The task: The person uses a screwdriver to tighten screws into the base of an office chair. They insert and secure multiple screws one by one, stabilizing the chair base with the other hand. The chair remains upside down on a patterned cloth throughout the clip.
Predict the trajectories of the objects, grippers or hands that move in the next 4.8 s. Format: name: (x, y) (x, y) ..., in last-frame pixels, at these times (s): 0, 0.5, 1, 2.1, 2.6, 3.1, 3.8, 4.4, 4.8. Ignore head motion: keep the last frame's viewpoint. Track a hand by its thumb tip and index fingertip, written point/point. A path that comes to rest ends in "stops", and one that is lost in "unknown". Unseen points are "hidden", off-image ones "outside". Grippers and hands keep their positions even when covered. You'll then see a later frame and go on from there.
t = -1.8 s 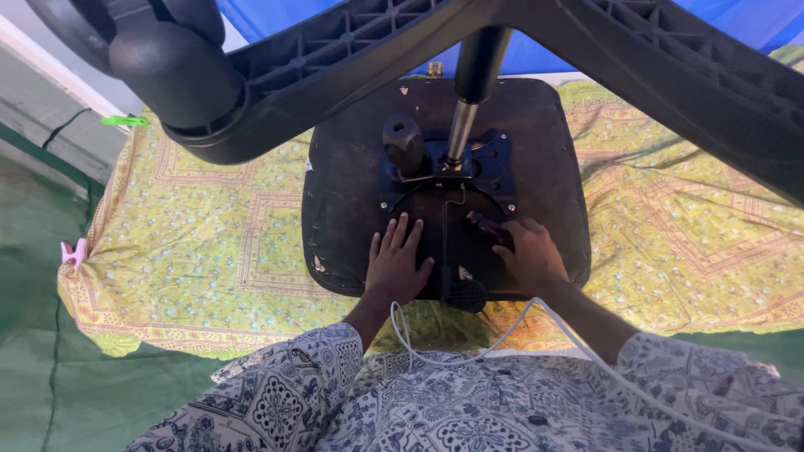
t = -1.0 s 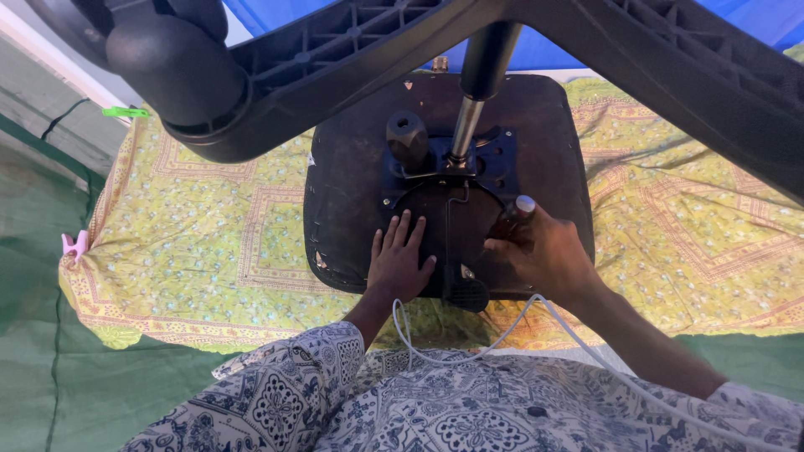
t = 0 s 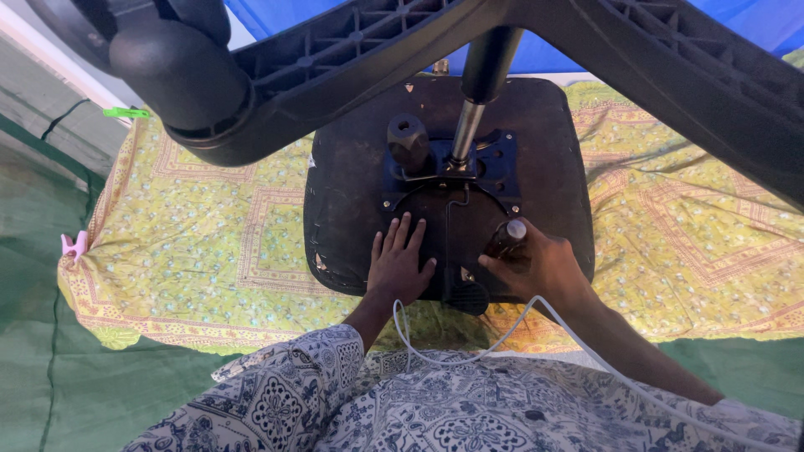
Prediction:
screwdriver with dark red handle and silver cap: (501, 244) (507, 244) (498, 245) (494, 238) (486, 242) (480, 237) (484, 239) (476, 243) (476, 235)
left hand: (432, 261)/(420, 219) (432, 263)/(420, 220) (465, 244)/(476, 232) (485, 270)/(484, 250) (477, 258)/(486, 245) (476, 263)/(477, 244) (479, 261)/(484, 239) (473, 265)/(483, 248) (473, 262)/(476, 243)
right hand: (488, 264)/(503, 240) (484, 261)/(506, 247) (482, 269)/(489, 245) (498, 247)/(493, 222) (502, 256)/(477, 228) (488, 245)/(482, 212) (494, 246)/(479, 227) (484, 247)/(478, 228) (498, 234)/(479, 214)

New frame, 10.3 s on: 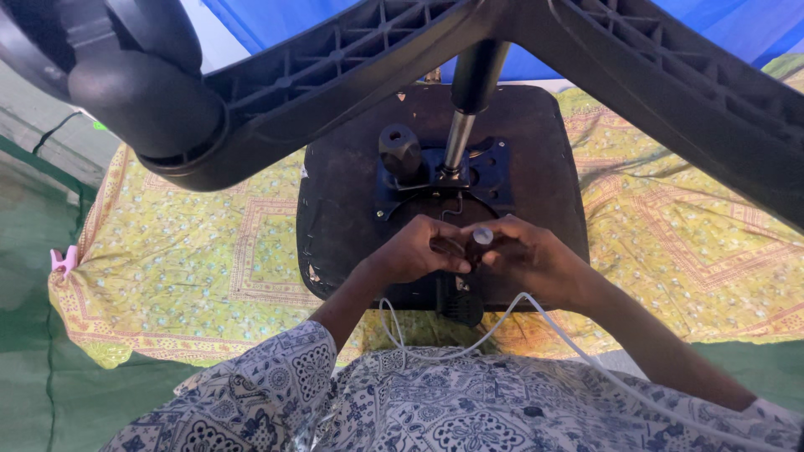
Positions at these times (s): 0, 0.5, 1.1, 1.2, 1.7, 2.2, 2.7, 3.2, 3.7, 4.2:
left hand: (467, 272)/(473, 252) (480, 277)/(472, 251) (471, 269)/(472, 250) (477, 270)/(474, 248) (470, 273)/(477, 253) (487, 279)/(476, 249) (472, 269)/(477, 246) (482, 272)/(477, 243) (481, 276)/(479, 247) (467, 265)/(476, 247)
right hand: (483, 260)/(471, 234) (475, 259)/(476, 234) (485, 261)/(480, 231) (483, 261)/(478, 233) (488, 262)/(480, 236) (478, 261)/(481, 236) (492, 264)/(487, 233) (489, 256)/(491, 228) (479, 261)/(485, 233) (486, 252)/(479, 225)

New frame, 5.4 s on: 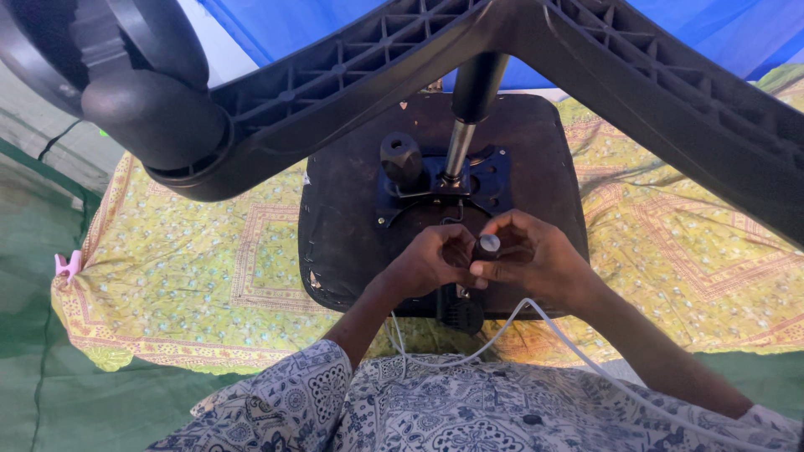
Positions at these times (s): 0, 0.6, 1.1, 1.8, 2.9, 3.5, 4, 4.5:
right hand: (480, 269)/(484, 240) (479, 268)/(483, 241) (490, 271)/(487, 237) (493, 277)/(488, 245) (497, 271)/(490, 244) (482, 274)/(482, 250) (481, 273)/(484, 242) (485, 265)/(486, 225)

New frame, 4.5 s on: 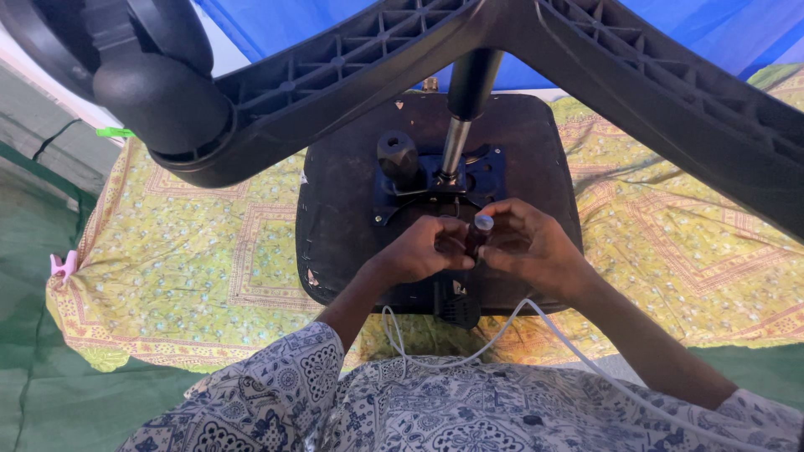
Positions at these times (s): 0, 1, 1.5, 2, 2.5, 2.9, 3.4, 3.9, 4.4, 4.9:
right hand: (481, 256)/(482, 217) (483, 258)/(484, 229) (487, 263)/(486, 227) (483, 258)/(478, 231) (485, 259)/(480, 226) (487, 259)/(477, 230) (483, 262)/(486, 231) (492, 261)/(486, 231) (488, 260)/(478, 237) (485, 258)/(490, 230)

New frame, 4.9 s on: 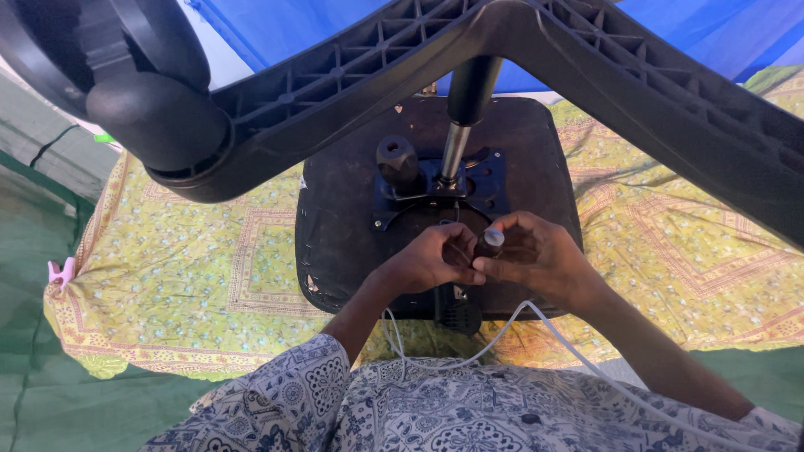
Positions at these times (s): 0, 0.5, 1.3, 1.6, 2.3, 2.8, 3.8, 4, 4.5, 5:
right hand: (486, 267)/(491, 238) (494, 266)/(485, 229) (492, 278)/(481, 232) (480, 268)/(483, 243) (490, 271)/(492, 247) (497, 269)/(494, 236) (487, 258)/(483, 229) (490, 262)/(477, 234) (479, 267)/(490, 233) (499, 285)/(477, 247)

